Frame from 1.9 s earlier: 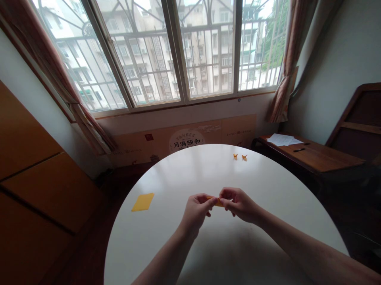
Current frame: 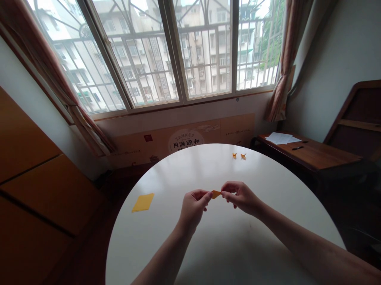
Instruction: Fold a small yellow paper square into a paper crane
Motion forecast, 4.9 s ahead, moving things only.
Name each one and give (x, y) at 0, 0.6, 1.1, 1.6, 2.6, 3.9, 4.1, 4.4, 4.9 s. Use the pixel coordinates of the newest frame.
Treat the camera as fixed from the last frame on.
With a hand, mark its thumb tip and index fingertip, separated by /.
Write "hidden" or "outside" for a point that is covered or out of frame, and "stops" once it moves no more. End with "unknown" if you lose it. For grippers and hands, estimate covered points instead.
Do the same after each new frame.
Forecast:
partly folded yellow paper crane: (215, 194) (216, 192) (218, 193) (219, 191) (218, 189) (218, 195) (218, 198) (220, 203) (220, 204)
left hand: (214, 192)/(214, 197) (213, 190)/(214, 195) (216, 193)/(217, 200) (214, 194)/(216, 199) (212, 195)/(212, 200) (215, 196)/(216, 198) (218, 197)/(217, 202) (219, 201)/(217, 206) (218, 201)/(217, 203)
right hand: (221, 194)/(221, 196) (215, 200)/(213, 192) (218, 192)/(218, 196) (218, 193)/(216, 194) (217, 191)/(216, 193) (217, 197)/(217, 200) (218, 199)/(218, 203) (220, 207)/(218, 209) (220, 207)/(218, 208)

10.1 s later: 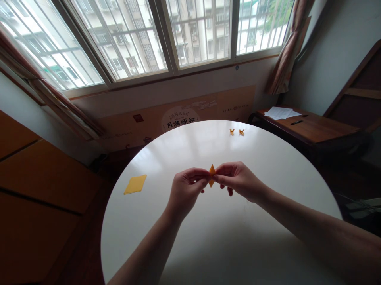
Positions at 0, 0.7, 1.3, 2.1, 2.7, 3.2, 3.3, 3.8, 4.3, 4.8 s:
left hand: (210, 179)/(211, 176) (213, 177)/(205, 177) (214, 175)/(211, 176) (213, 180)/(215, 184) (212, 177)/(212, 181) (210, 173)/(212, 182) (207, 169)/(211, 180) (212, 175)/(211, 181) (208, 174)/(204, 181) (210, 177)/(209, 179)

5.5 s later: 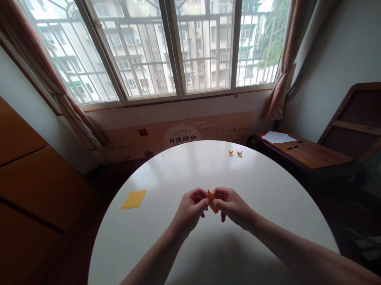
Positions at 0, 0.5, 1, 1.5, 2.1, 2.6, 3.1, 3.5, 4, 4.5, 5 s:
partly folded yellow paper crane: (212, 200) (214, 197) (214, 197) (213, 197) (214, 199) (212, 197) (210, 190) stops
left hand: (211, 201)/(211, 202) (214, 204)/(213, 206) (214, 205)/(212, 207) (214, 204)/(212, 208) (210, 196)/(209, 200) (211, 194)/(210, 197) (208, 193)/(209, 197) (215, 196)/(215, 201) (206, 193)/(206, 191) (206, 195)/(209, 191) (209, 194)/(210, 196)
right hand: (212, 204)/(211, 205) (213, 200)/(213, 202) (213, 200)/(214, 202) (213, 199)/(213, 202) (214, 202)/(213, 204) (211, 201)/(213, 203) (210, 196)/(210, 197) (211, 193)/(209, 194) (212, 193)/(211, 196) (209, 197)/(208, 199) (211, 195)/(209, 196)

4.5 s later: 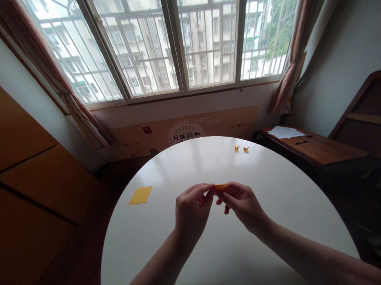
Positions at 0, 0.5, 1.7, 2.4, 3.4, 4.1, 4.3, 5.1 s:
left hand: (213, 191)/(216, 187) (217, 190)/(217, 191) (218, 193)/(218, 196) (220, 194)/(216, 194) (225, 197)/(224, 192) (221, 192)/(221, 189) stops

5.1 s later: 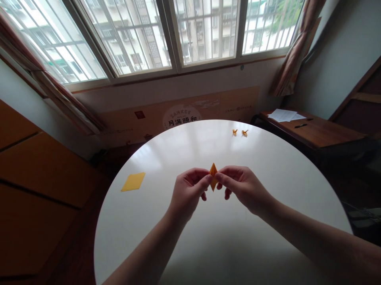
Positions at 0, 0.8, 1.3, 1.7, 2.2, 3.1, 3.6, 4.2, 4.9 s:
left hand: (215, 176)/(214, 176) (215, 175)/(214, 175) (214, 174)/(215, 175) (215, 175)/(216, 176) (214, 176)/(214, 178) (219, 177)/(218, 182) (216, 175)/(216, 180) (212, 178)/(211, 183) (212, 176)/(210, 184)
right hand: (214, 176)/(211, 181) (215, 177)/(211, 180) (214, 178)/(212, 180) (213, 178)/(213, 181) (211, 184)/(212, 184) (215, 177)/(217, 181) (215, 176)/(215, 178) (210, 184)/(205, 184) (210, 180)/(208, 183)

